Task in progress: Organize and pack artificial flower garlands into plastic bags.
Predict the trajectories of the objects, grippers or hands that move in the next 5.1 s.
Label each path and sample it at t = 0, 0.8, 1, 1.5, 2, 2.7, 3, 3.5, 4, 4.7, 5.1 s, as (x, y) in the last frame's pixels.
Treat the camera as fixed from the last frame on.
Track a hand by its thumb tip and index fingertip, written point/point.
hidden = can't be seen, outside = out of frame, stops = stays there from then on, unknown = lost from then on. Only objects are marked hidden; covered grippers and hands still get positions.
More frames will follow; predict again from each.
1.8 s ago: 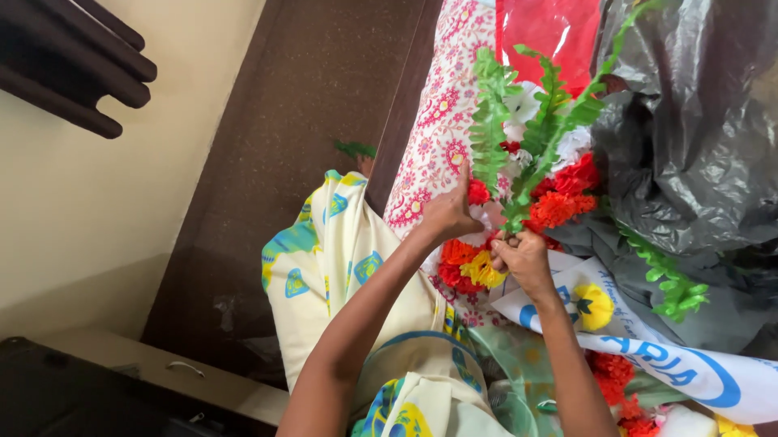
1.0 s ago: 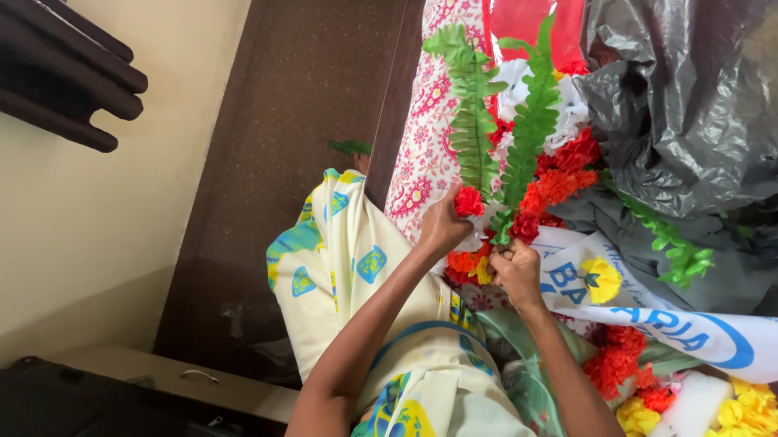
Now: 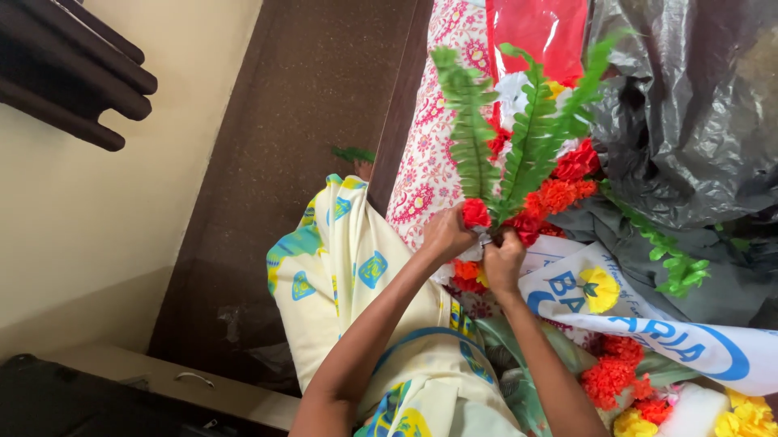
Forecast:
mixed-color artificial flower bouquet with ferns: (496, 212) (494, 206) (492, 208) (485, 204) (480, 205) (487, 185) (495, 190) (492, 184) (489, 180) (487, 183) (491, 187)
left hand: (478, 233)/(471, 207) (474, 230)/(468, 208) (471, 233)/(468, 213) (471, 227)/(459, 206) (462, 229)/(457, 203) (475, 202)/(459, 185) (475, 206)/(462, 191) (471, 204)/(462, 186) (467, 202)/(463, 182) (467, 210)/(466, 190) (477, 218)/(468, 183)
right hand: (486, 236)/(490, 230) (494, 248)/(486, 238) (490, 243)/(485, 233) (485, 236)/(487, 234) (500, 210)/(503, 199) (540, 180)/(538, 169) (583, 245)/(583, 243) (574, 274)/(570, 267) (537, 239)/(532, 227) (517, 221)/(519, 219) (525, 221)/(521, 219)

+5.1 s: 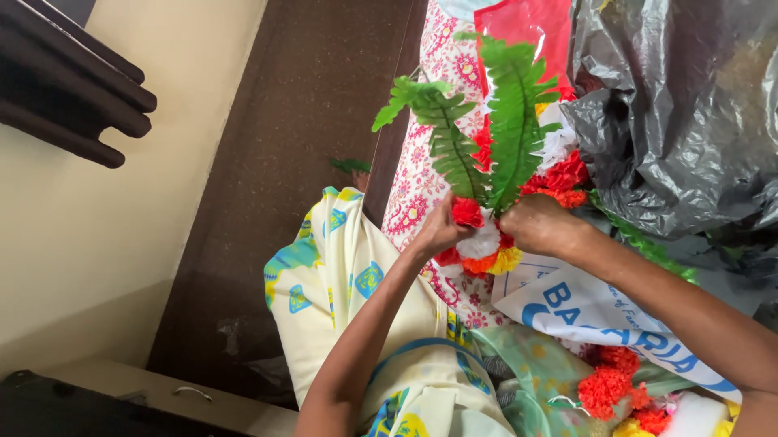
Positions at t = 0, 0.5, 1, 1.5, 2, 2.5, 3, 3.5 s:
mixed-color artificial flower bouquet with ferns: (489, 199) (494, 203) (484, 203) (486, 205) (486, 205) (480, 205) (465, 203) (457, 193)
yellow artificial flower: hidden hidden (516, 223) (499, 230) (489, 234) (491, 224) (472, 221) (458, 207)
left hand: (475, 231)/(466, 196) (482, 227)/(478, 204) (472, 226)/(465, 210) (474, 229)/(470, 217) (471, 231)/(468, 216) (471, 231)/(469, 216) (452, 223)/(452, 212) (442, 205)/(442, 190)
right hand: (523, 233)/(519, 230) (507, 244)/(506, 244) (506, 238)/(508, 205) (500, 235)/(503, 219) (489, 234)/(487, 220) (487, 223)/(492, 198) (503, 212)/(517, 187) (479, 224)/(476, 202)

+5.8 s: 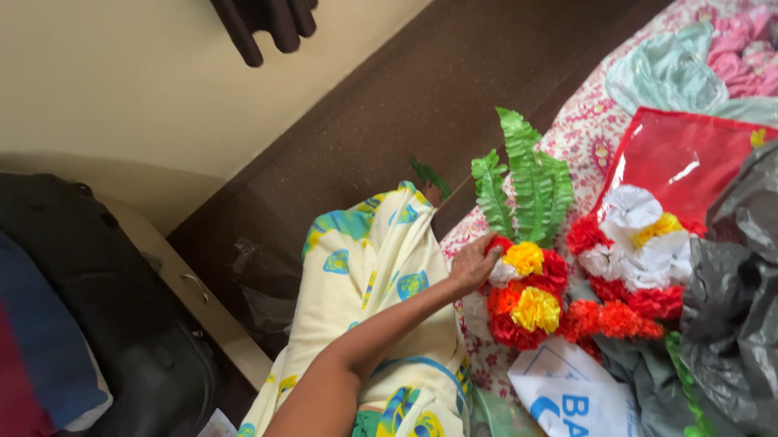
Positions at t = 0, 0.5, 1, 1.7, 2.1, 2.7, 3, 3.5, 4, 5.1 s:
red and white artificial flower bouquet with ferns: (638, 252) (638, 252) (638, 252) (611, 250) (615, 265) (585, 273) (595, 282) (576, 280) (579, 245) (566, 256)
orange flower garland: (610, 320) (610, 320) (610, 320) (610, 320) (610, 320) (610, 320) (610, 320) (610, 320) (610, 320) (689, 274)
black plastic bag: (735, 297) (735, 297) (735, 297) (735, 297) (735, 297) outside outside outside outside outside
left hand: (501, 247)/(494, 232) (498, 249)/(492, 235) (498, 249)/(494, 235) (495, 251)/(492, 219) (535, 232)/(537, 216) (574, 236)/(572, 230) (575, 255)/(582, 232) (552, 243)/(554, 228) (530, 194)/(529, 187) (527, 218)/(531, 195)

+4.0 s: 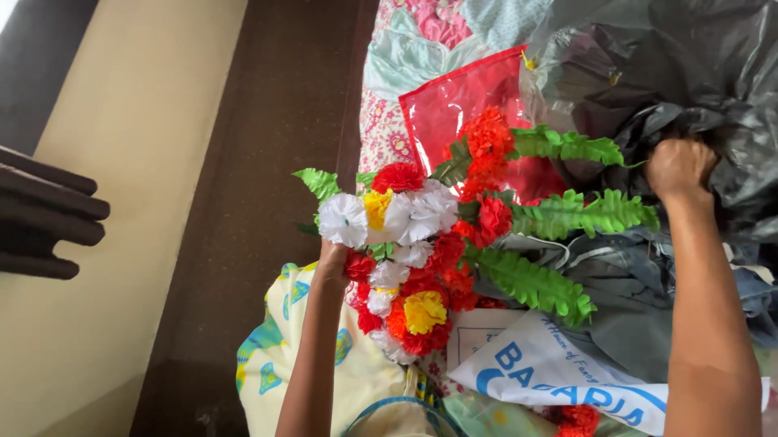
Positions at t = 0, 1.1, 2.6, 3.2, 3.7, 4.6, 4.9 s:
red and white artificial flower bouquet with ferns: (425, 225) (422, 242) (408, 226) (399, 200) (423, 196) (428, 194) (435, 202)
orange flower garland: (486, 148) (500, 193) (638, 243) (547, 253) (506, 245) stops
black plastic bag: (663, 97) (395, 144) stops
left hand: (354, 221)/(353, 212) (365, 241)/(358, 219) (327, 237)/(336, 233) (350, 248)/(354, 237) (385, 256)/(380, 237) (406, 252)/(354, 199) (410, 253)/(390, 220)
right hand: (661, 150)/(666, 156) (504, 152)/(502, 135) (660, 215)/(657, 212) (498, 246)/(502, 236) (424, 236)/(429, 218) (452, 248)/(470, 221) (455, 234)/(476, 218)

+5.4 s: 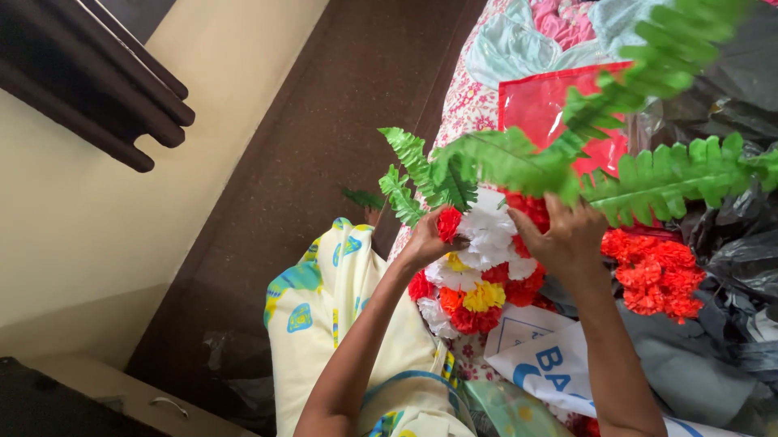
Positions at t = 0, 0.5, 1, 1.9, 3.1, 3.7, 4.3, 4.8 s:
red and white artificial flower bouquet with ferns: (508, 206) (512, 210) (509, 213) (503, 210) (509, 205) (497, 176) (590, 261) (570, 253)
orange flower garland: outside outside outside outside outside outside (589, 430) (642, 431)
left hand: (469, 245)/(464, 211) (470, 247)/(461, 220) (470, 246)/(464, 219) (461, 243)/(458, 215) (463, 239)/(452, 204) (462, 210)/(457, 191) (536, 287)/(539, 259) (520, 285)/(526, 259)
right hand: (512, 216)/(543, 198) (522, 215)/(550, 188) (523, 216)/(534, 212) (507, 232)/(513, 210) (476, 223)/(474, 214) (613, 333)/(620, 333) outside outside

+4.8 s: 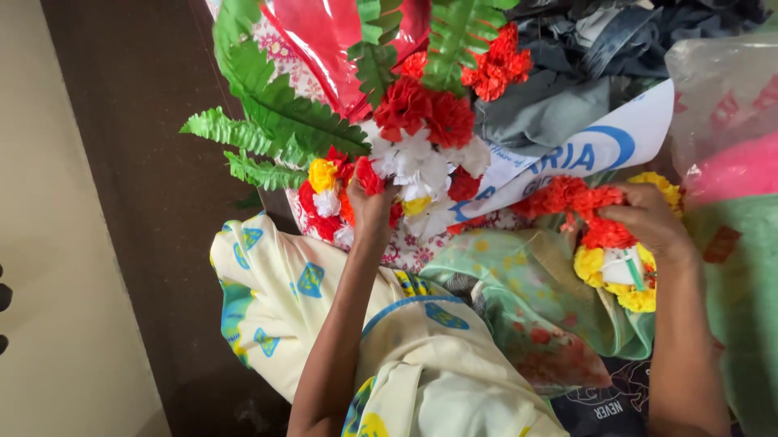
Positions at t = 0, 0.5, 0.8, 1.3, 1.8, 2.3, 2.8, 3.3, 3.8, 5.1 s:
mixed-color artificial flower bouquet with ferns: (316, 185) (316, 185) (316, 185) (316, 185) (316, 185) (316, 185) (316, 185) (353, 209) (340, 211) (554, 157)
red and white artificial flower bouquet with ferns: (411, 127) (391, 132) (380, 127) (408, 134) (336, 140) (311, 157) (260, 154) (224, 205) (236, 220) (410, 162)
yellow artificial flower: (322, 175) (322, 175) (322, 175) (322, 175) hidden hidden hidden (348, 203) (335, 207) (562, 161)
orange flower garland: (492, 63) (492, 63) (492, 63) (492, 63) (492, 63) (464, 104) (495, 186) (492, 189) (492, 189) hidden
orange flower garland: (577, 206) (583, 125) (501, 183) (487, 218) (489, 247) stops
left hand: (399, 184)/(386, 161) (385, 184)/(369, 161) (377, 182)/(361, 163) (397, 193)/(380, 168) (346, 196)/(327, 183) (329, 209)/(306, 197) (287, 202)/(263, 196) (248, 246)/(216, 244) (260, 253)/(241, 252) (407, 215)/(398, 205)
right hand: (604, 212)/(594, 203) (668, 126)/(668, 116) (529, 166)/(537, 160) (499, 236)/(505, 229) (481, 126)/(483, 108) (490, 96)/(480, 87) (504, 197)/(497, 166) (370, 196)/(373, 169) (374, 202)/(369, 181) (564, 192)/(590, 206)

